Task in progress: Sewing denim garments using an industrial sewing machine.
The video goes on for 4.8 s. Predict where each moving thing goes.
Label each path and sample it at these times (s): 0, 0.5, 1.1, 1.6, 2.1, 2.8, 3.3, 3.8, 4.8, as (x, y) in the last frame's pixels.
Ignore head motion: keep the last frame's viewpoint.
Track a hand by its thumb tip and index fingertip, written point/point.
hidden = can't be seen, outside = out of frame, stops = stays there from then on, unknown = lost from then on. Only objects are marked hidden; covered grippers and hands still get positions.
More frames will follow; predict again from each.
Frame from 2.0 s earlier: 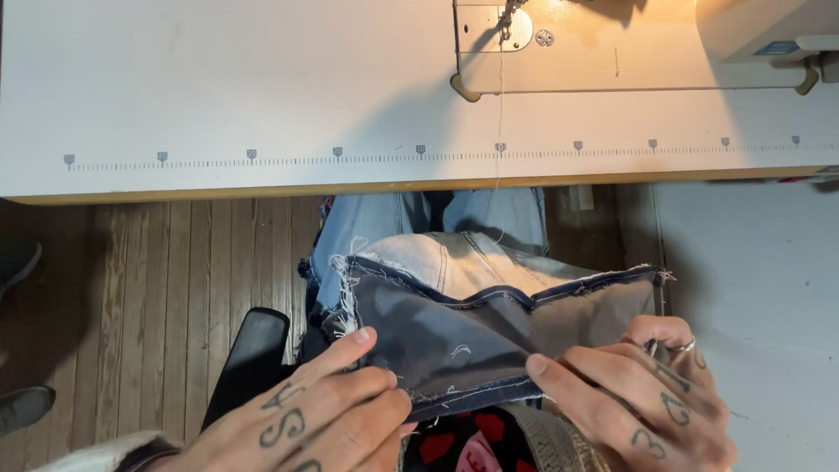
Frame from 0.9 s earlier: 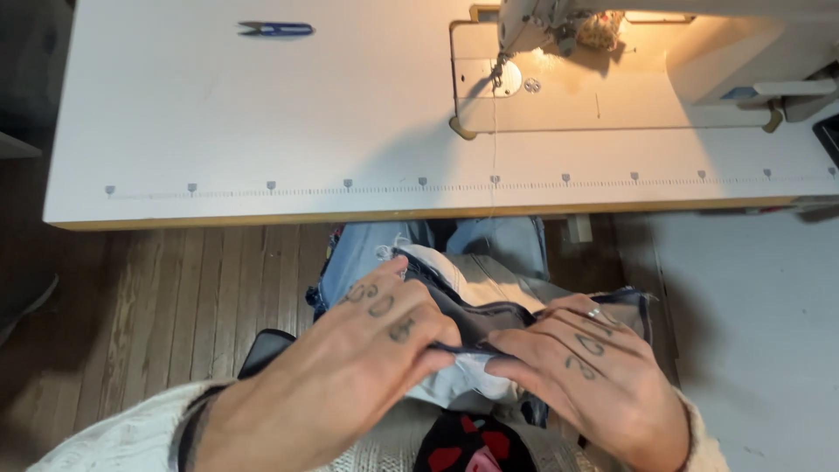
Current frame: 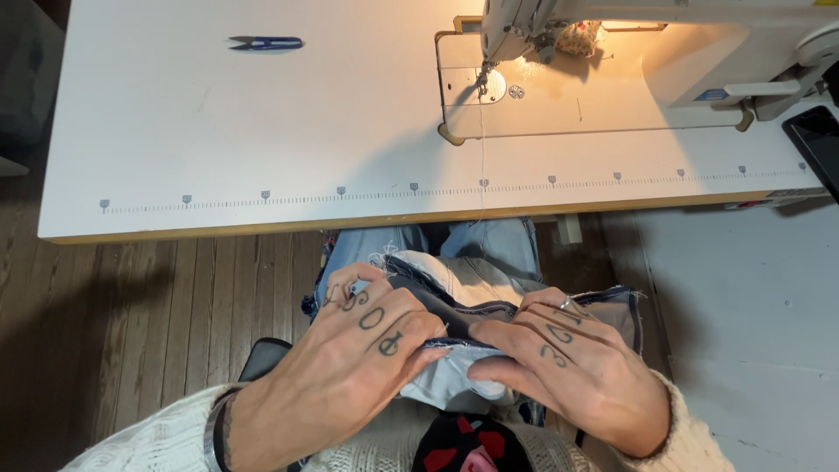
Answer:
light blue denim garment: (472, 328) (473, 329) (476, 343) (462, 349) (510, 346) (505, 368) (495, 363) (508, 365) (453, 349)
left hand: (435, 356)/(434, 339) (433, 371)/(427, 354) (413, 404)/(432, 414) (378, 427)/(389, 420) (396, 386)/(392, 399) (376, 362)/(372, 369) (377, 319)/(379, 316) (438, 394)/(439, 390) (432, 346)/(429, 315)
right hand: (473, 379)/(486, 331) (476, 363)/(486, 340) (472, 421)/(451, 405) (519, 397)/(510, 385) (522, 396)/(515, 391) (535, 424)/(524, 415) (528, 425)/(519, 417) (500, 434)/(496, 419) (450, 332)/(459, 314)

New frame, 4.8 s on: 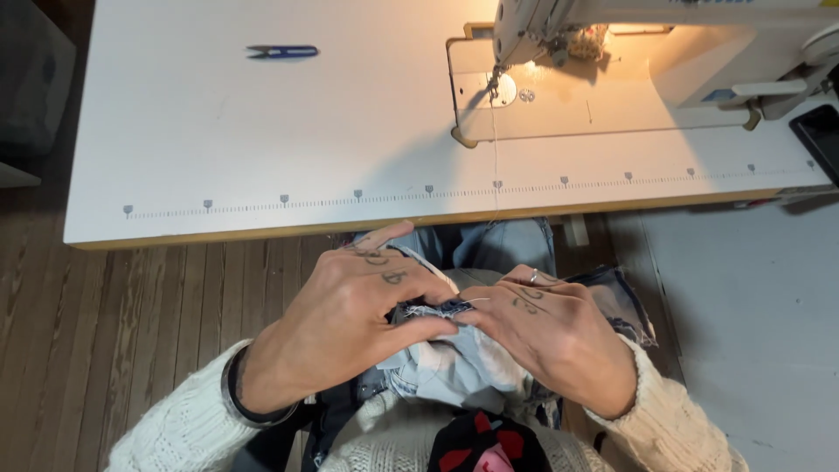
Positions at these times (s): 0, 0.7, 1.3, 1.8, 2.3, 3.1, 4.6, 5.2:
light blue denim garment: (472, 334) (482, 318) (463, 312) (454, 313) (514, 304) (481, 278) (484, 295) (488, 296)
left hand: (451, 332)/(448, 301) (432, 292)/(429, 260) (417, 293)/(420, 287) (408, 309)/(404, 312) (415, 335)/(415, 353) (427, 315)/(423, 286) (432, 307)/(429, 304) (438, 301)/(440, 272)
right hand: (468, 319)/(477, 301) (515, 278)/(512, 262) (492, 271)/(493, 260) (485, 310)/(487, 284) (604, 336)/(603, 328) (502, 325)/(504, 321) (529, 300)/(531, 288) (539, 300)/(544, 288)

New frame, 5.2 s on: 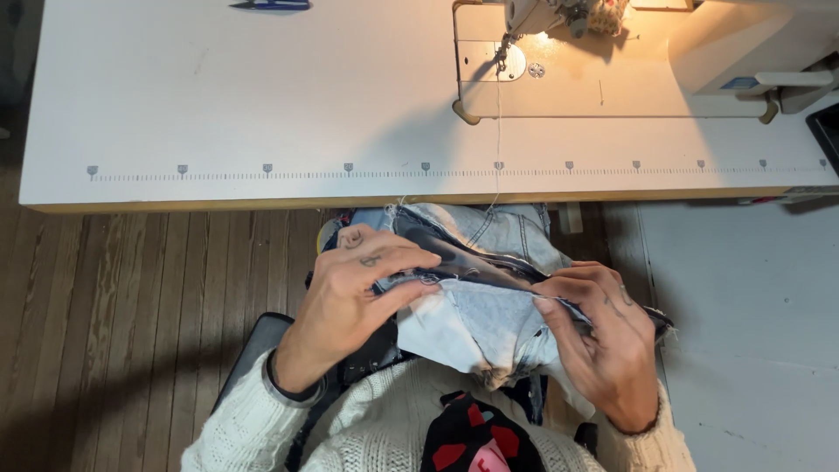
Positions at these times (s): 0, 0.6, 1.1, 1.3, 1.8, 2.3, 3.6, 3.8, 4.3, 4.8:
light blue denim garment: (482, 295) (486, 299) (493, 311) (494, 322) (315, 338) (402, 213) (374, 170) (378, 168) (410, 178) (406, 179)
left hand: (430, 298)/(433, 268) (426, 278)/(424, 266) (440, 274)/(436, 268) (433, 274)/(432, 275) (386, 33)/(375, 30) (470, 116)/(451, 110) (419, 96)/(421, 85) (415, 82)/(417, 73) (486, 89)/(472, 81) (488, 94)/(474, 93)
right hand: (536, 302)/(542, 289) (554, 295)/(558, 287) (559, 304)/(560, 296) (556, 328)/(559, 318) (460, 286)/(464, 282) (489, 197)/(493, 204) (436, 172)/(439, 185) (453, 186)/(446, 190) (485, 187)/(502, 150) (484, 152)/(496, 151)

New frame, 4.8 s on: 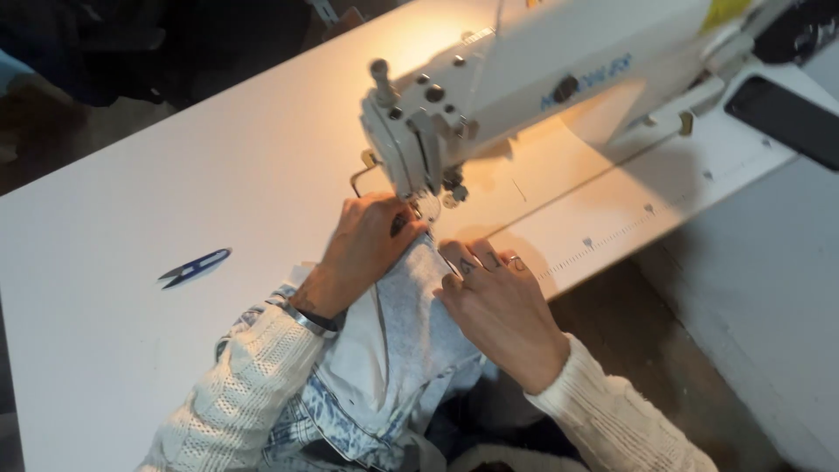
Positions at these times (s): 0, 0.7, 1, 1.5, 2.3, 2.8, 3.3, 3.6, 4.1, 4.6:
light blue denim garment: (380, 354) (376, 357) (375, 358) (385, 350) (379, 339) (379, 342) (379, 346) (363, 364) (381, 378) (376, 386)
left hand: (422, 227)/(409, 229) (412, 227)/(406, 220) (411, 221)/(401, 220) (409, 208)/(398, 207) (392, 194)/(387, 202) (393, 183)/(379, 199) (390, 253)/(389, 212) (410, 308)/(433, 264) (413, 308)/(428, 272) (407, 306)/(428, 276)
right hand: (442, 290)/(454, 282) (430, 290)/(415, 247) (433, 289)/(418, 245) (433, 275)/(418, 234) (434, 274)/(417, 229) (432, 272)/(415, 228) (442, 318)/(434, 273) (472, 351)/(467, 327) (498, 364)/(480, 362) (497, 371)/(488, 375)

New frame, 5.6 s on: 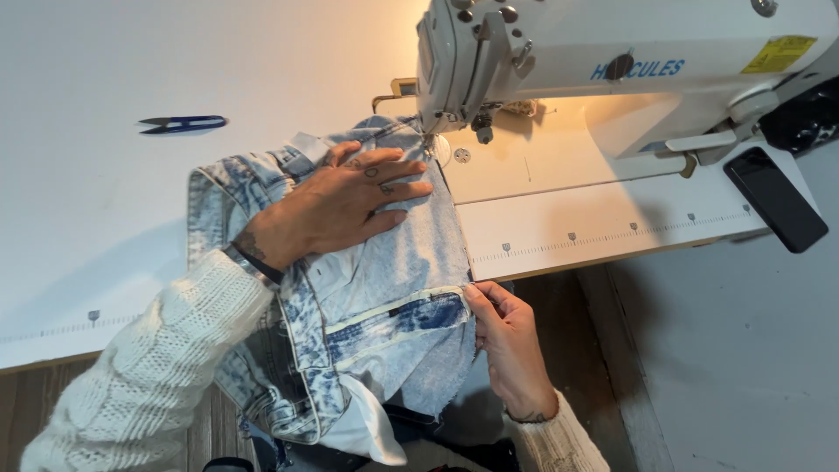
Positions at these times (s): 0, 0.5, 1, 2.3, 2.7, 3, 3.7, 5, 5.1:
light blue denim garment: (354, 282) (351, 275) (350, 269) (312, 226) (310, 215) (314, 221) (362, 232) (328, 279) (330, 279)
left hand: (397, 217)/(425, 196) (388, 207)/(416, 186) (393, 200)/(420, 175) (367, 151)/(394, 130) (356, 134)/(380, 113) (351, 126)/(376, 98) (339, 154)/(342, 116) (338, 213)/(328, 221) (343, 214)/(333, 220)
right hand: (472, 293)/(459, 301) (467, 284)/(454, 288) (471, 272)/(458, 275) (435, 260)/(423, 266) (412, 252)/(404, 266) (411, 241)/(411, 261) (464, 191)/(468, 200) (428, 301)/(448, 299) (430, 306)/(449, 304)

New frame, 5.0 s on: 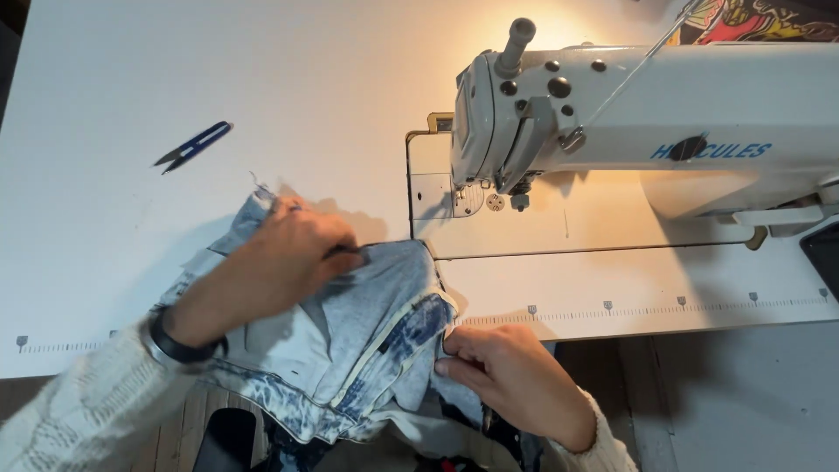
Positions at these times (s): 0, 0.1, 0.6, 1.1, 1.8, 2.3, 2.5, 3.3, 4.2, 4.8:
light blue denim garment: (341, 334) (342, 335) (375, 355) (379, 442) (371, 412) (333, 444) (305, 438) (351, 439) outside outside
left hand: (358, 262)/(348, 267) (363, 266)/(352, 269) (398, 282)/(379, 296) (371, 446)/(356, 458) (337, 379)/(334, 379) (318, 426)/(328, 432) (266, 416)/(290, 402) outside/(148, 471) outside outside
right hand: (443, 369)/(464, 369) (444, 375)/(465, 375) (493, 386)/(503, 388) outside (410, 322)/(415, 335) (376, 397)/(368, 333) (360, 412)/(354, 391) outside outside/(336, 459) outside

